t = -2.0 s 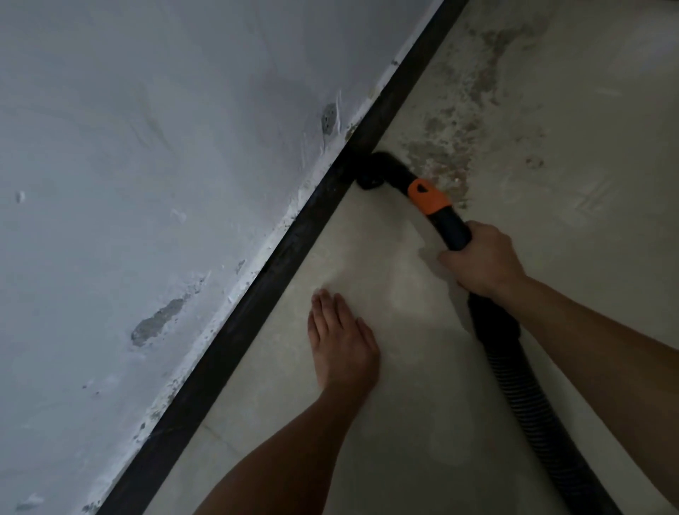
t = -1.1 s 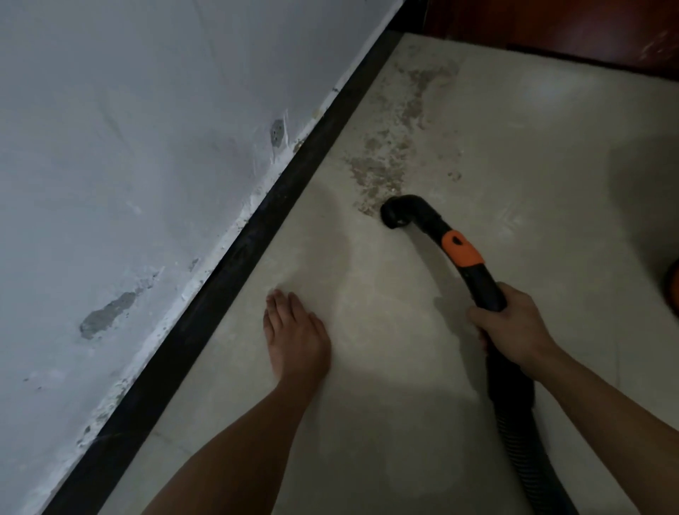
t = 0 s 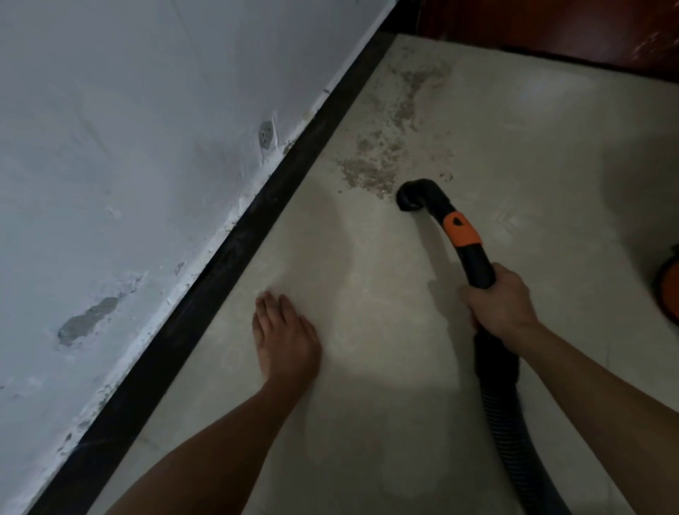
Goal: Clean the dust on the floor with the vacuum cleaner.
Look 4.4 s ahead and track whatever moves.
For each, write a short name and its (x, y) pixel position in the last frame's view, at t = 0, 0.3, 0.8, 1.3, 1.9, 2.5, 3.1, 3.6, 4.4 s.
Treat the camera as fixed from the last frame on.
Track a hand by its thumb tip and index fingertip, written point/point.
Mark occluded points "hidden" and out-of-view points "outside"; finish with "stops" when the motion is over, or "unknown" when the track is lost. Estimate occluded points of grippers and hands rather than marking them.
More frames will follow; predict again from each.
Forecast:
black vacuum hose with orange-trimmed handle and brush nozzle: (476, 267) (475, 251) (432, 229) (395, 190) (455, 250) (498, 234) (516, 252) (468, 253) (437, 204)
left hand: (300, 316)/(277, 295) (316, 259)/(303, 238) (316, 243)/(298, 230) (316, 240)/(298, 232) (318, 238)/(298, 228) (318, 244)/(298, 230) stops
right hand: (463, 292)/(471, 286) (464, 277)/(471, 271) (423, 254)/(428, 242) (386, 214)/(392, 201) (445, 274)/(451, 262) (483, 256)/(492, 256) (498, 274)/(508, 270) (456, 275)/(466, 267) (425, 224)/(430, 216)

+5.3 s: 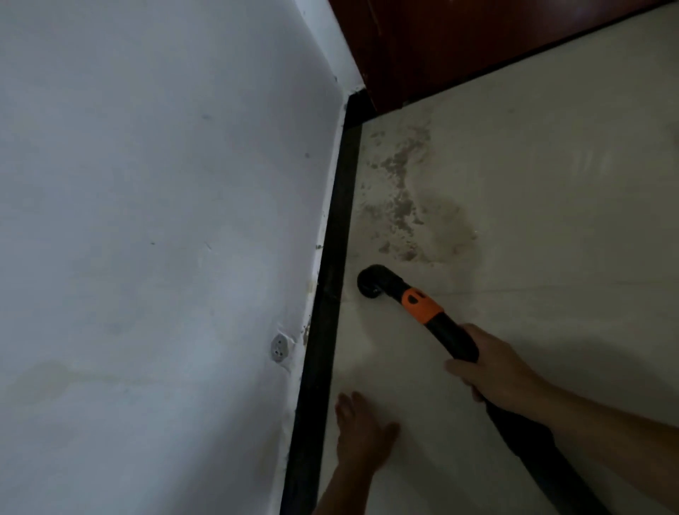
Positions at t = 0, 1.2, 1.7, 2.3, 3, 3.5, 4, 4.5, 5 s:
black vacuum hose with orange-trimmed handle and brush nozzle: (455, 339) (633, 319) (580, 281) (518, 310) (458, 268) (446, 286) (527, 244) (495, 294) (541, 274)
left hand: (394, 418)/(352, 389) (432, 392)/(409, 370) (435, 393)/(410, 358) (434, 381)/(404, 351) (435, 383)/(402, 354) (437, 382)/(403, 352) (427, 370)/(409, 354) (408, 307)/(415, 323) (472, 195)/(462, 207)
right hand: (448, 367)/(449, 344) (619, 354)/(626, 343) (564, 310)/(575, 297) (517, 340)/(522, 327) (458, 293)/(467, 279) (449, 312)/(455, 299) (516, 270)/(525, 258) (490, 321)/(506, 302) (532, 323)/(549, 313)

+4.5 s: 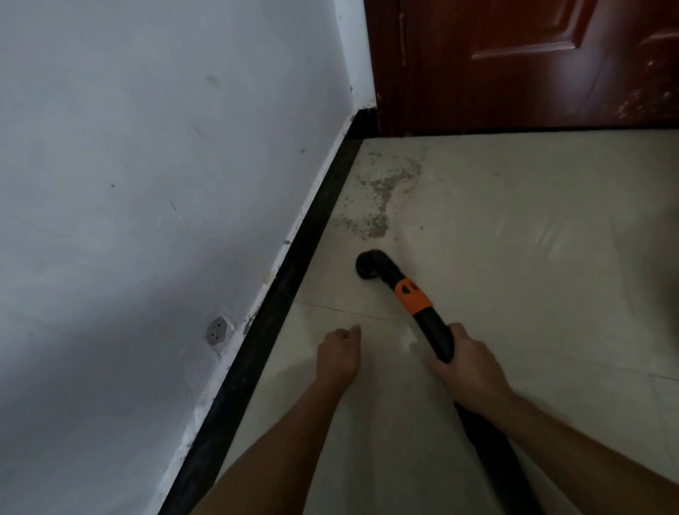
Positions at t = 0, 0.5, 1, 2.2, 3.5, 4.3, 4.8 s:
black vacuum hose with orange-trimmed handle and brush nozzle: (437, 333) (481, 327) (472, 293) (401, 258) (468, 277) (403, 221) (443, 249)
left hand: (355, 324)/(358, 342) (443, 237)/(431, 245) (452, 236)/(429, 245) (367, 231)/(373, 236) (362, 273)/(340, 262) stops
right hand: (425, 357)/(444, 343) (461, 369)/(478, 363) (466, 334)/(472, 331) (394, 287)/(403, 276) (461, 313)/(471, 299) (400, 244)/(411, 233) (437, 275)/(445, 265)

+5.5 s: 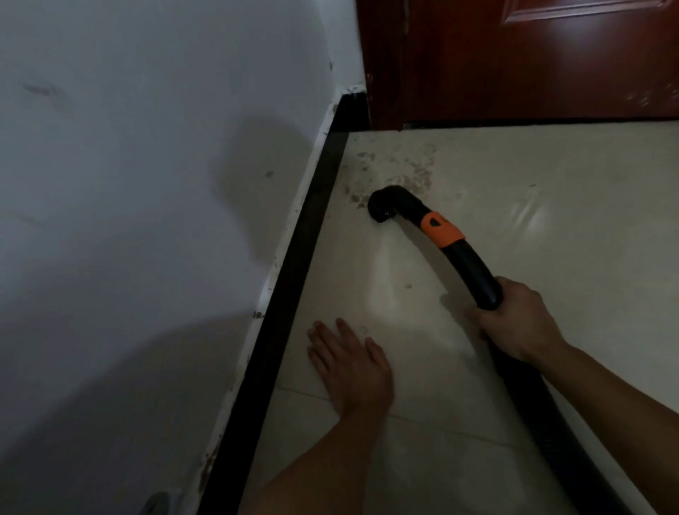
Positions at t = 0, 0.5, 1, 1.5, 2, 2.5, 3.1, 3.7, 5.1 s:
black vacuum hose with orange-trimmed handle and brush nozzle: (475, 274) (560, 306) (518, 285) (611, 340) (584, 274) (545, 233) (530, 201) (536, 241) (447, 165)
left hand: (369, 346)/(340, 327) (369, 345)/(341, 323) (369, 347)/(340, 326) (366, 349)/(339, 331) (372, 278)/(345, 271) (372, 275)/(349, 273) (375, 277)/(349, 270) (376, 279)/(351, 271) (378, 277)/(351, 266)
right hand: (468, 312)/(480, 302) (550, 349)/(560, 335) (510, 326)/(521, 314) (598, 386)/(613, 376) (573, 317)/(582, 306) (536, 271)/(546, 261) (516, 238)/(527, 229) (531, 283)/(538, 265) (443, 200)/(449, 195)

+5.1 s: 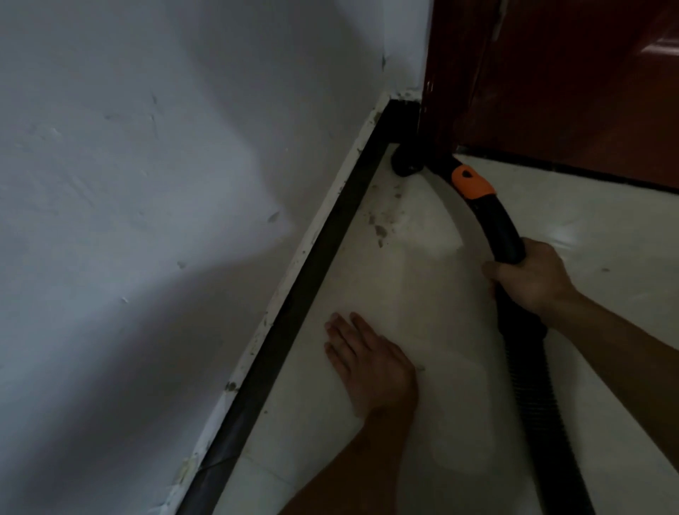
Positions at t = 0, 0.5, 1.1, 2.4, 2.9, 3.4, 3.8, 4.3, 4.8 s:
black vacuum hose with orange-trimmed handle and brush nozzle: (500, 228) (476, 253) (562, 290) (513, 268) (451, 407) (442, 348) (499, 243) (566, 331) outside
left hand: (384, 342)/(356, 318) (380, 341)/(352, 318) (380, 339)/(351, 316) (379, 341)/(350, 317) (312, 446)/(299, 412) (313, 452)/(300, 416) (316, 455)/(300, 416) (314, 454)/(297, 413) (309, 471)/(295, 431)
right hand: (485, 270)/(493, 265) (466, 296)/(476, 290) (547, 336)/(557, 328) (498, 312)/(506, 302) (448, 458)/(460, 451) (429, 394)/(442, 383) (482, 287)/(501, 279) (537, 378)/(553, 368) outside

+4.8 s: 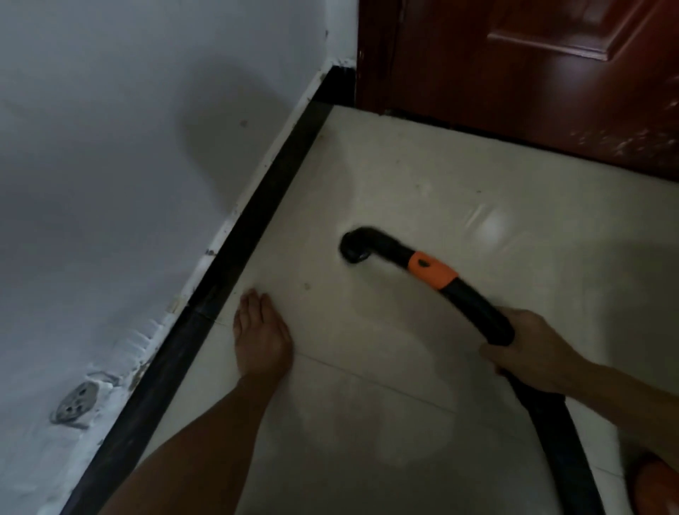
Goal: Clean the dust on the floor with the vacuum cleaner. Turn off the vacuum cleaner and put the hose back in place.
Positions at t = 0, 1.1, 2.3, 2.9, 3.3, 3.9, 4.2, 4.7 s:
black vacuum hose with orange-trimmed handle and brush nozzle: (481, 311) (548, 511) hidden hidden hidden hidden hidden hidden
left hand: (272, 322)/(261, 304) (266, 497)/(272, 470) unknown
right hand: (482, 353)/(482, 342) outside unknown

